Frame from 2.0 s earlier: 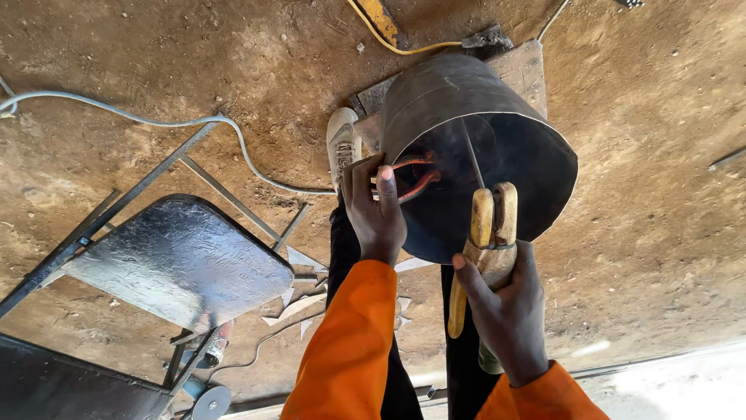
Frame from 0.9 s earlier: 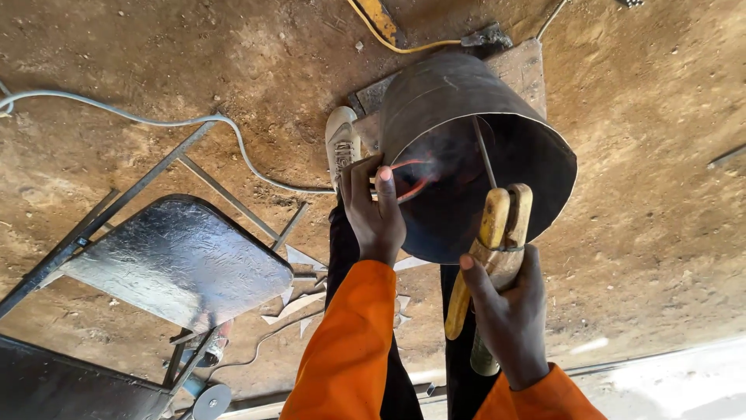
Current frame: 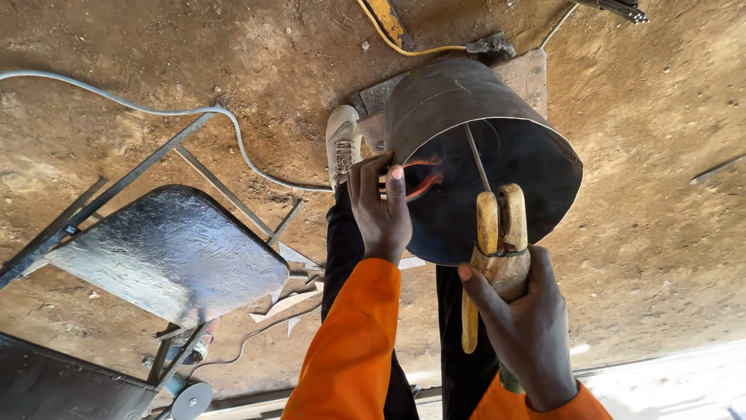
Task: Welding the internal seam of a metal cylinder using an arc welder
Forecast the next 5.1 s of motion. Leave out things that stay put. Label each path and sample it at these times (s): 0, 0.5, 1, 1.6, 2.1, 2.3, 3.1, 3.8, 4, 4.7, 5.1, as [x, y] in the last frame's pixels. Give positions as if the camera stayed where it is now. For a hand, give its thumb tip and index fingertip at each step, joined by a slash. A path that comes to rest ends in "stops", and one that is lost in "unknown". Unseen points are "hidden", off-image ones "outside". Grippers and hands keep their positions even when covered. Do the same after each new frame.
yellow electrode holder with welding rod: [499, 264] [496, 260] [501, 263] [506, 269] [503, 270] [504, 272] [508, 273] [511, 281] [510, 282] [516, 284] [515, 291]
right hand: [462, 270]/[504, 274] [459, 267]/[497, 266] [465, 268]/[508, 276] [468, 272]/[501, 272] [465, 276]/[502, 274] [467, 278]/[505, 279] [471, 276]/[509, 281] [474, 285]/[516, 287] [473, 287]/[513, 283] [478, 287]/[516, 293] [480, 287]/[522, 293]

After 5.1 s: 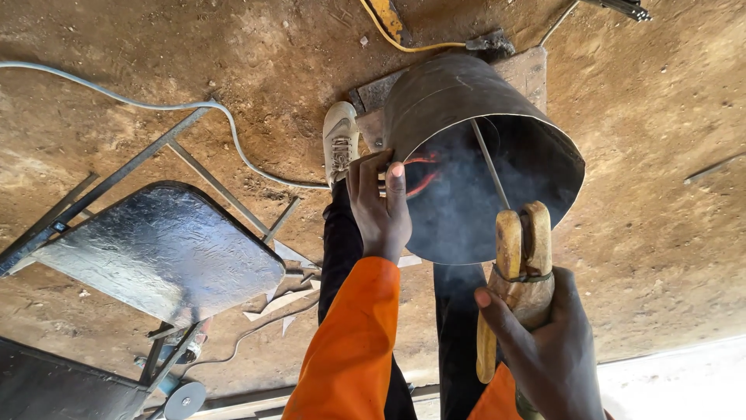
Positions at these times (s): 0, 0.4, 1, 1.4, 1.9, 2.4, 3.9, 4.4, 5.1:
yellow electrode holder with welding rod: [519, 291] [519, 292] [539, 304] [547, 301] [534, 284] [572, 330] [610, 347] [595, 338] [604, 326]
orange-handled pliers: [417, 173] [417, 172] [418, 170] [418, 172] [432, 171] [432, 171] [451, 179] [450, 169] [441, 177]
left hand: [396, 169]/[393, 157] [396, 170]/[392, 155] [398, 170]/[394, 154] [399, 167]/[395, 154] [411, 166]/[405, 151] [418, 174]/[393, 163] [463, 202]/[436, 226] [467, 185]/[449, 172] [453, 191]/[432, 182]
right hand: [484, 287]/[526, 293] [488, 290]/[528, 292] [498, 301]/[534, 301] [517, 300]/[539, 296] [515, 284]/[520, 291] [556, 338]/[552, 316] [596, 358]/[593, 337] [580, 346]/[581, 338] [588, 335]/[584, 313]

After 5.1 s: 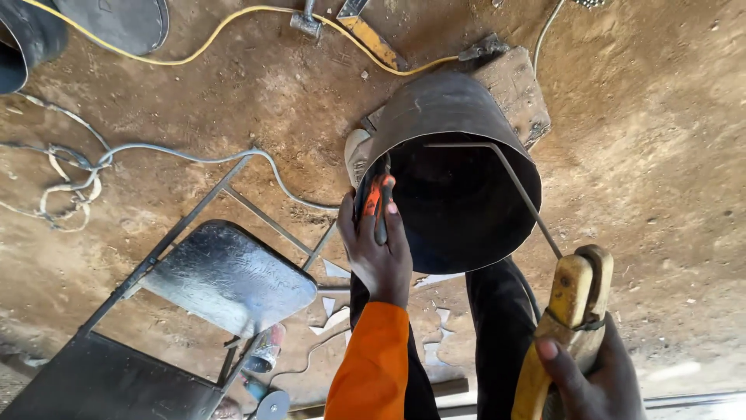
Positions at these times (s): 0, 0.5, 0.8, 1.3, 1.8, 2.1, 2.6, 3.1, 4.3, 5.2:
yellow electrode holder with welding rod: [569, 333] [572, 329] [575, 335] [578, 336] [580, 335] [574, 335] [569, 340] [583, 349] [552, 327] [541, 314]
orange-handled pliers: [378, 196] [379, 190] [381, 192] [383, 182] [382, 184] [382, 188] [387, 194] [388, 186] [380, 187] [378, 177]
left hand: [388, 208]/[377, 201] [373, 207]/[382, 209] [367, 203]/[378, 209] [368, 190]/[366, 189] [368, 198]/[370, 194] [361, 211]/[352, 221] [383, 207]/[376, 206] [387, 216]/[390, 216] [377, 218]/[376, 218] [409, 203]/[403, 207]
right hand: [544, 341]/[556, 318] [548, 337]/[561, 315] [550, 343]/[563, 319] [552, 347]/[562, 326] [555, 345]/[563, 324] [549, 346]/[558, 321] [543, 350]/[554, 331] [558, 360]/[568, 336] [525, 332]/[548, 333] [516, 320]/[534, 318]

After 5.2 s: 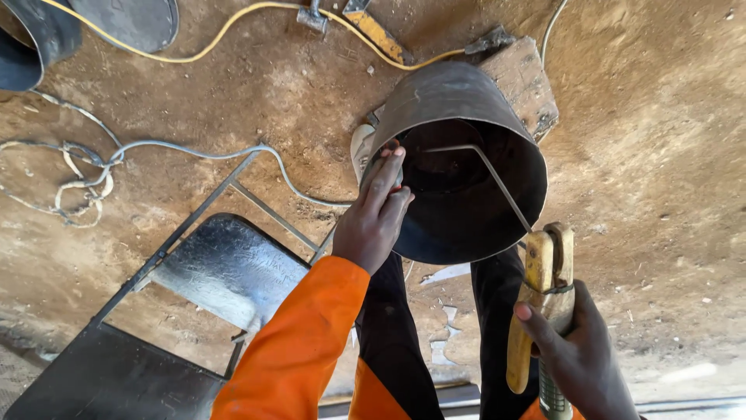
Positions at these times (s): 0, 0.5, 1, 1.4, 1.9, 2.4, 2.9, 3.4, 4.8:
yellow electrode holder with welding rod: [545, 302] [557, 301] [557, 299] [541, 285] [517, 263] [511, 250] [504, 240] [498, 240] [499, 236]
orange-handled pliers: [382, 163] [383, 168] [373, 159] [382, 164] [388, 150] stops
left hand: [413, 190]/[406, 193] [396, 190]/[375, 167] [390, 183]/[358, 157] [397, 188]/[379, 165] [400, 182]/[394, 159] [396, 183]/[395, 159] [394, 182]/[395, 159] stops
right hand: [520, 307]/[538, 307] [529, 306]/[547, 302] [530, 309]/[543, 298] [518, 293]/[525, 278] [494, 268]/[507, 272] [491, 253]/[500, 257] [480, 243]/[492, 247] [475, 242]/[483, 241] [479, 234]/[486, 247]

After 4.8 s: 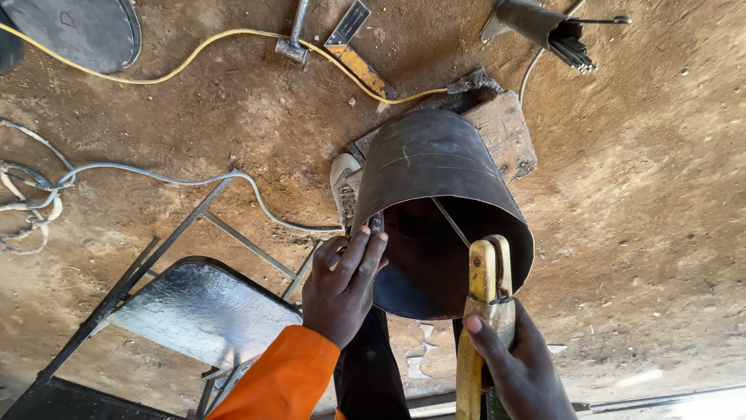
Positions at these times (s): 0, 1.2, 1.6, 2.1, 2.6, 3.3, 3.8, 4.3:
yellow electrode holder with welding rod: [487, 315] [500, 313] [498, 315] [496, 315] [495, 311] [483, 306] [467, 301] [475, 296]
left hand: [378, 252]/[382, 237] [378, 253]/[384, 238] [356, 259]/[377, 240] [356, 255]/[375, 238] [368, 242]/[364, 236] [372, 243]/[374, 228] [372, 242]/[374, 229] [381, 245]/[376, 230]
right hand: [469, 316]/[474, 323] [484, 312]/[481, 314] [487, 312]/[482, 314] [485, 314]/[480, 309] [482, 309]/[480, 321] [471, 304]/[467, 314] [450, 298]/[451, 312] [437, 293]/[444, 296]

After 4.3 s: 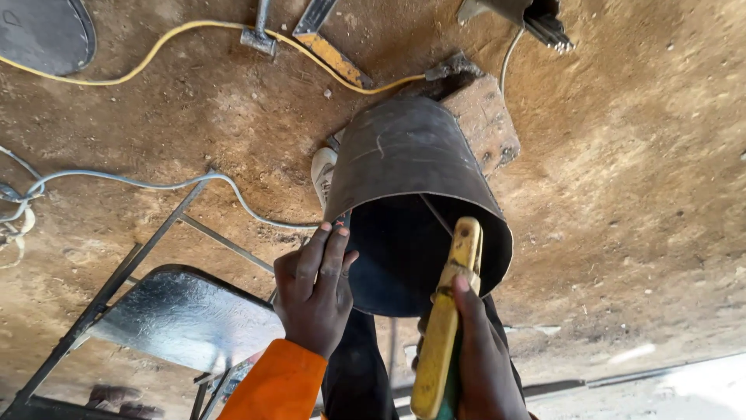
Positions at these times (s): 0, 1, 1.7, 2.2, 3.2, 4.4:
right hand: [410, 297]/[421, 297] [440, 305]/[433, 306] [429, 303]/[425, 306] [429, 303]/[422, 302] [432, 302]/[428, 304] [436, 300]/[431, 290]

